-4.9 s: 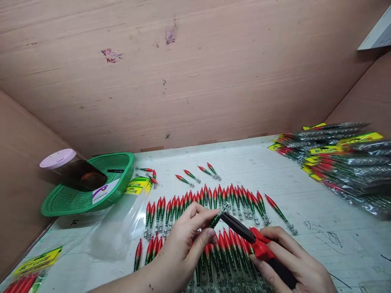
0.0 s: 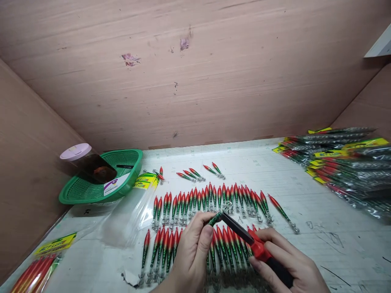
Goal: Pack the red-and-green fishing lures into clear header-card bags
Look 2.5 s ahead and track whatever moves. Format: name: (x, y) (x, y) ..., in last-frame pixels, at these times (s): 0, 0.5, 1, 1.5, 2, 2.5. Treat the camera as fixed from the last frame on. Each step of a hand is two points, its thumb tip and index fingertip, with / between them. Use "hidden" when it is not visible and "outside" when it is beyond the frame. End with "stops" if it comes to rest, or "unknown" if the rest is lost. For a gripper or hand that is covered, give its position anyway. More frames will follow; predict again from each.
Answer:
red-and-black pliers: (257, 246) (253, 248) (258, 250) (259, 250) (264, 258) (260, 252)
red-and-green fishing lure: (212, 221) (210, 224) (213, 226) (216, 228) (215, 231) (205, 221)
left hand: (209, 225)/(217, 218) (210, 229)/(213, 214) (214, 233)/(225, 215) (212, 237)/(225, 219) (215, 241)/(232, 226) (203, 223)/(213, 221)
right hand: (254, 259)/(256, 261) (252, 262)/(255, 264) (258, 260)/(261, 262) (261, 264)/(260, 262) (265, 275)/(266, 269) (258, 265)/(260, 269)

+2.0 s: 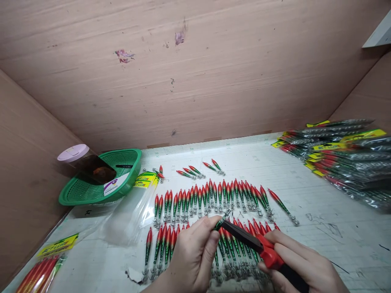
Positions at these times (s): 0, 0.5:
red-and-green fishing lure: (216, 226) (206, 216)
left hand: (216, 236)/(233, 220) (204, 219)/(214, 216)
right hand: (266, 267)/(268, 261) (259, 257)/(261, 261)

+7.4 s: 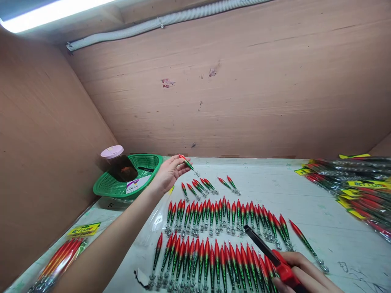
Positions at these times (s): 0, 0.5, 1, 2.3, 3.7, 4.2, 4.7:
red-and-black pliers: hidden hidden (298, 245) (346, 253) stops
red-and-green fishing lure: (188, 164) (211, 186) (215, 180) (214, 186) stops
clear bag with yellow header card: hidden hidden hidden hidden (151, 211) (141, 209) outside
left hand: (184, 158)/(184, 159) (209, 176)/(207, 170) (217, 173)/(213, 172) unknown

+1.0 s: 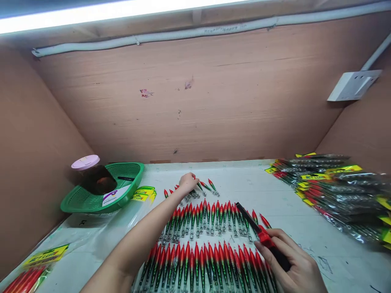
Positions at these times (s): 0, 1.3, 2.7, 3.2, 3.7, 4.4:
red-and-black pliers: (262, 234) (301, 236) stops
clear bag with yellow header card: hidden hidden (131, 223) (119, 222) outside outside
right hand: (261, 248)/(264, 249) outside unknown

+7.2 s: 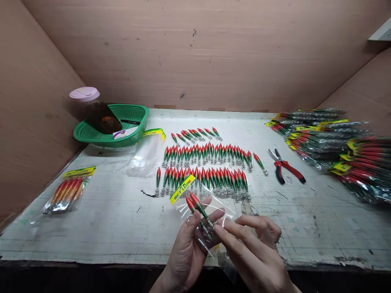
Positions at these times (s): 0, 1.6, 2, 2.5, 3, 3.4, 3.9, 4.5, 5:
clear bag with yellow header card: (199, 215) (196, 216) (197, 216) (199, 216) (197, 212) (194, 213) (195, 215) (191, 210) (189, 209)
red-and-green fishing lure: (195, 214) (192, 215) (194, 216) (193, 215) (192, 213) (189, 214) (191, 215) (186, 213) (184, 212)
red-and-green fishing lure: (201, 209) (197, 210) (197, 211) (198, 211) (196, 208) (193, 208) (194, 209) (190, 207) (188, 205)
red-and-green fishing lure: (245, 182) (222, 223) (205, 204) (201, 205) (200, 202) (197, 202) (199, 204) (193, 201) (191, 200)
red-and-green fishing lure: hidden (247, 181) (247, 181) (247, 181) (235, 238) (220, 216) (220, 216) (216, 210) (224, 210)
left hand: (199, 209)/(208, 202) (198, 206)/(203, 199) (202, 206)/(208, 201) (201, 206)/(204, 200) (201, 206)/(204, 198) (200, 207)/(201, 199) (201, 208)/(202, 200) (197, 204)/(198, 194) (196, 204)/(196, 194)
right hand: (235, 242)/(224, 231) (249, 252)/(236, 246) (232, 236)/(218, 220) (255, 195)/(250, 190) (264, 272)/(253, 266) (255, 249)/(238, 240) (269, 252)/(242, 232) (251, 237)/(237, 226) (258, 234)/(247, 222)

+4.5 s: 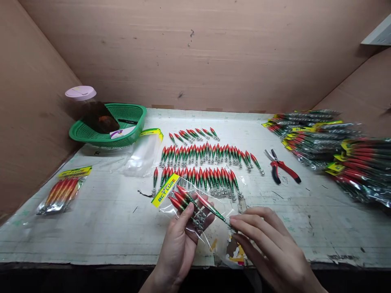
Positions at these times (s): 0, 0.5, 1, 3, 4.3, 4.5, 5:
clear bag with yellow header card: (188, 210) (185, 209) (194, 214) (194, 213) (217, 215) (237, 217) (262, 210)
red-and-green fishing lure: (183, 212) (181, 212) (190, 217) (183, 222) (208, 223) (227, 222) (254, 206)
red-and-green fishing lure: (186, 207) (184, 205) (194, 211) (188, 215) (214, 219) (233, 220) (259, 206)
red-and-green fishing lure: (190, 201) (188, 200) (198, 205) (193, 210) (218, 216) (238, 219) (262, 207)
red-and-green fishing lure: (211, 209) (220, 210) (206, 202) (197, 205) (225, 213) (248, 218) (273, 208)
red-and-green fishing lure: (235, 181) (235, 181) (235, 181) (221, 231) (230, 212) (249, 217) (272, 209)
left hand: (193, 204)/(195, 194) (193, 204)/(193, 194) (202, 210)/(203, 198) (195, 206)/(196, 195) (225, 211)/(228, 207) (248, 216)/(249, 214) (269, 228)/(254, 211)
right hand: (246, 236)/(232, 226) (253, 233)/(242, 221) (233, 223)/(225, 219) (243, 269)/(230, 262) (260, 247)/(259, 249) (276, 249)/(274, 247) (281, 234)/(280, 244)

